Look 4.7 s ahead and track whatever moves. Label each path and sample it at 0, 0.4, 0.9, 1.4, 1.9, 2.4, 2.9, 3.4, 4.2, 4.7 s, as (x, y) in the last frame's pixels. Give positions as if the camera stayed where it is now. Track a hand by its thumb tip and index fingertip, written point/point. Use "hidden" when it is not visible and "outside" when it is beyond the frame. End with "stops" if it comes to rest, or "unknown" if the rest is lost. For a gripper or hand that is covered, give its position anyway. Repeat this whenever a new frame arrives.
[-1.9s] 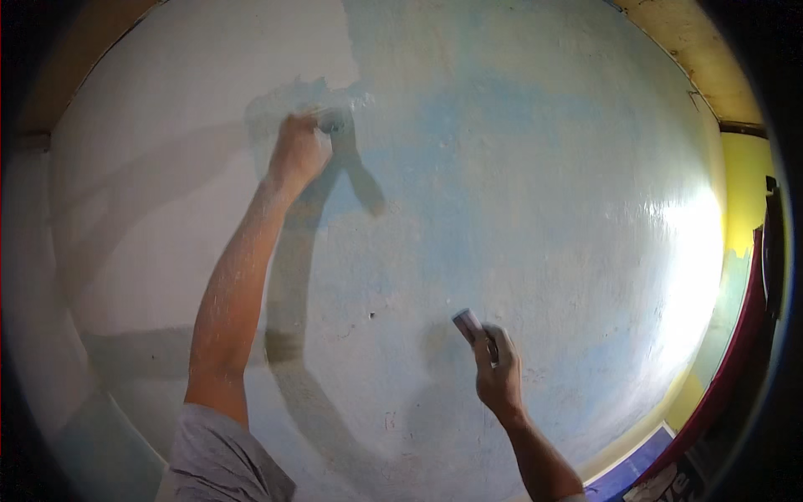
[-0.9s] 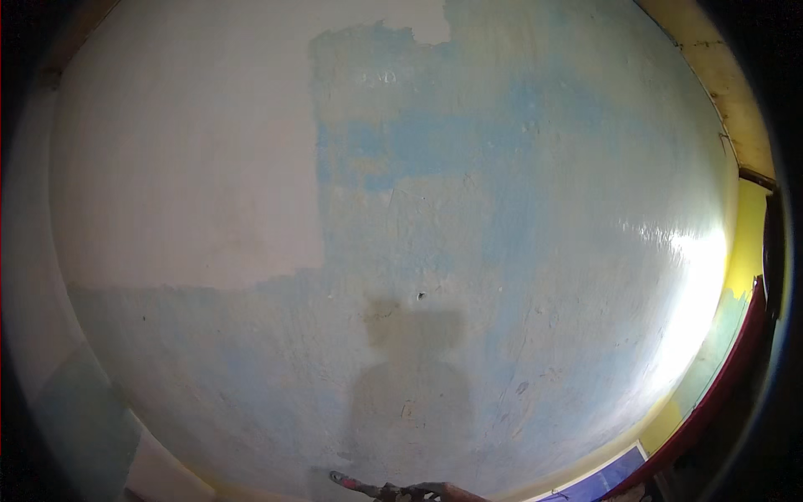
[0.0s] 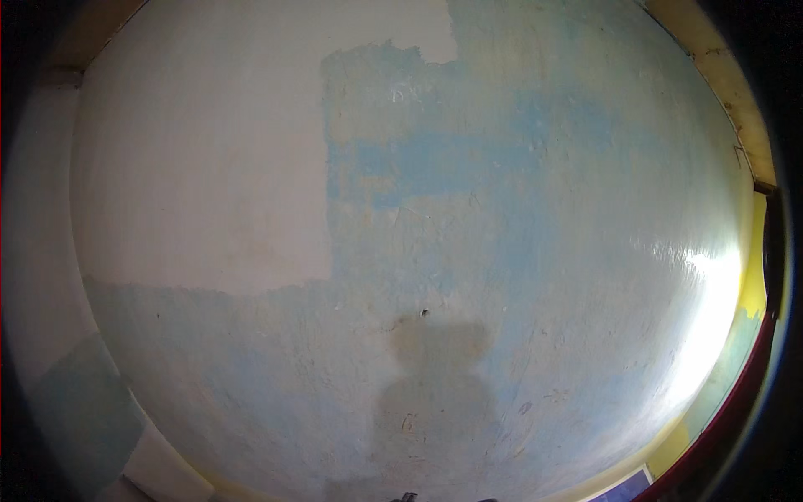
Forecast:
paint scraper with grey and red handle: (487, 499) (484, 447) (488, 111) (489, 79) (501, 64) (484, 81) (478, 74) (463, 53) (469, 95) (438, 52)
small grey metal tool: (409, 497) (360, 482) (343, 497) (329, 497) (373, 495) (352, 497) (366, 498) (357, 499) (378, 491) (378, 493)
left hand: outside (379, 490)/(379, 479) outside/(344, 498) outside/(328, 493) outside/(371, 490) outside/(352, 486) outside/(368, 490) (366, 499)/(360, 488) (386, 489)/(383, 480) (386, 491)/(383, 481)
right hand: (421, 481)/(418, 474) (449, 443)/(438, 429) (475, 86)/(460, 59) (468, 76)/(451, 62) (479, 53)/(463, 46) (476, 63)/(462, 55) (459, 68)/(447, 56) (458, 66)/(443, 51) (453, 78)/(434, 63) (442, 65)/(424, 48)

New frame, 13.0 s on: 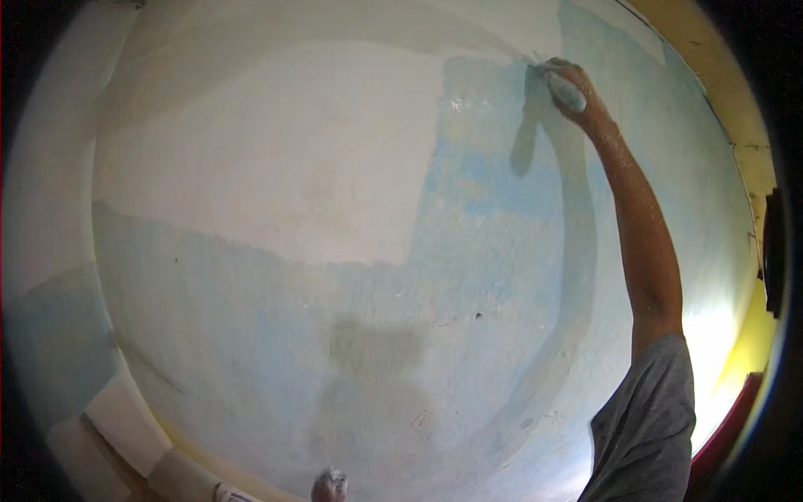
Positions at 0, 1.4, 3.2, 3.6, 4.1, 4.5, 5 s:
paint scraper with grey and red handle: (556, 83) (530, 87) (567, 86) (583, 93) (572, 110) (538, 150) (543, 138)
right hand: (548, 81)/(537, 63) (525, 90)/(511, 65) (549, 81)/(539, 75) (571, 85)/(561, 74) (565, 115)/(557, 100) (529, 147)/(522, 122) (529, 133)/(520, 113)

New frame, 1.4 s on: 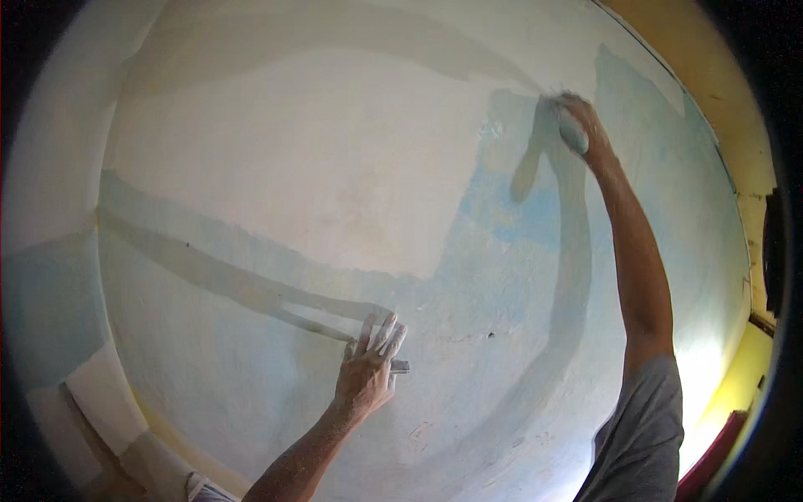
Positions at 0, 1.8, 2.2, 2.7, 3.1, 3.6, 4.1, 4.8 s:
paint scraper with grey and red handle: (567, 123) (601, 126) (614, 135) (603, 151) (567, 184) (575, 173) (546, 108) (571, 100)
left hand: (392, 366)/(403, 324) (377, 373)/(385, 331) (382, 369)/(391, 328) (383, 372)/(391, 331) (383, 372)/(386, 333) (383, 372)/(388, 335) (385, 373)/(385, 339) (388, 371)/(387, 343)
right hand: (562, 125)/(553, 99) (585, 119)/(576, 112) (604, 125)/(597, 113) (596, 154)/(591, 139) (560, 180)/(556, 156) (563, 167)/(557, 147) (552, 124)/(548, 99) (565, 115)/(556, 102)

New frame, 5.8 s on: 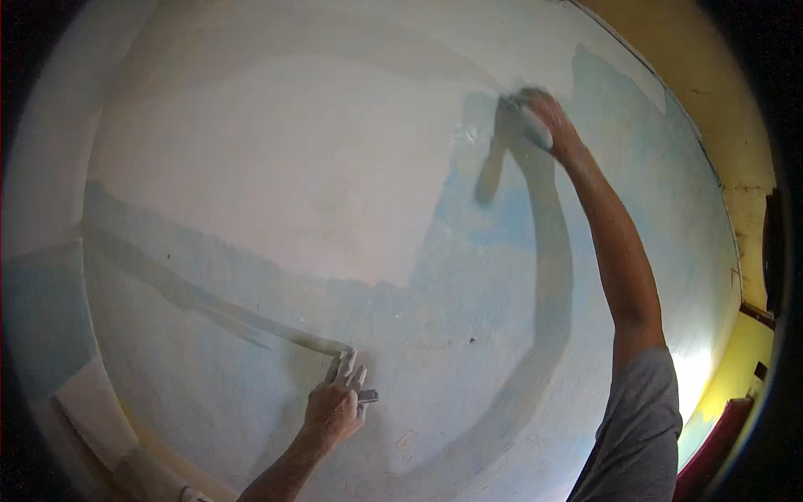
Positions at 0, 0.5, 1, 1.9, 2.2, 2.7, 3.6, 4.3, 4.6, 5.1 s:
paint scraper with grey and red handle: (527, 119) (518, 91) (503, 132) (515, 95) (495, 76) (458, 116) (461, 63) (484, 120) (479, 84) (484, 90)
right hand: (515, 111)/(506, 96) (522, 112)/(518, 86) (507, 129)/(496, 105) (510, 118)/(505, 86) (490, 93)/(486, 86) (472, 110)/(470, 104) (474, 83)/(466, 77) (491, 113)/(474, 94) (480, 97)/(468, 76) (491, 93)/(484, 77)

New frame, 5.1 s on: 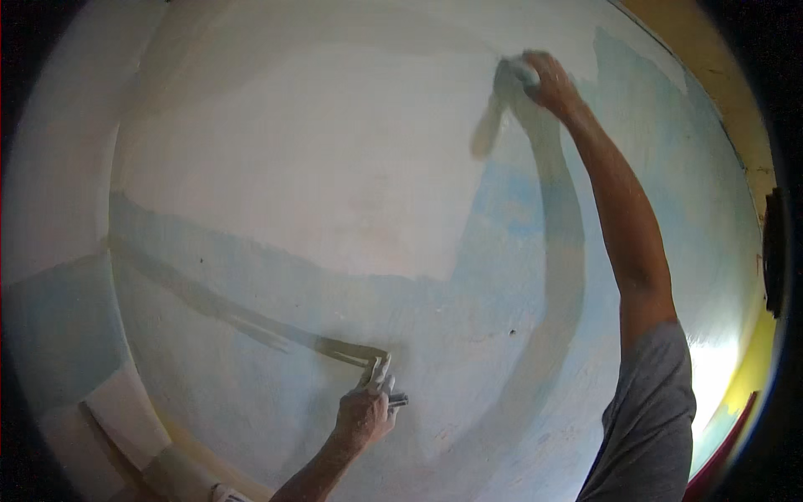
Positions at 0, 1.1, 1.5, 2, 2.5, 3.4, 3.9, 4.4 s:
paint scraper with grey and red handle: (522, 72) (526, 68) (516, 76) (501, 51) (529, 100) (572, 127) (471, 422) (390, 496)
small grey metal tool: (394, 400) (390, 405) (392, 400) (393, 401) (367, 412) (381, 417) (394, 464) (414, 497)
left hand: (394, 406)/(388, 381) (394, 407)/(388, 379) (394, 404)/(390, 376) (392, 406)/(388, 378) (375, 414)/(368, 389) (393, 417)/(381, 401) (402, 467)/(401, 452) outside/(399, 500)
right hand: (530, 74)/(521, 58) (541, 90)/(528, 59) (525, 78)/(510, 53) (516, 74)/(508, 54) (524, 91)/(514, 74) (570, 118)/(563, 105) (464, 427)/(458, 420) outside

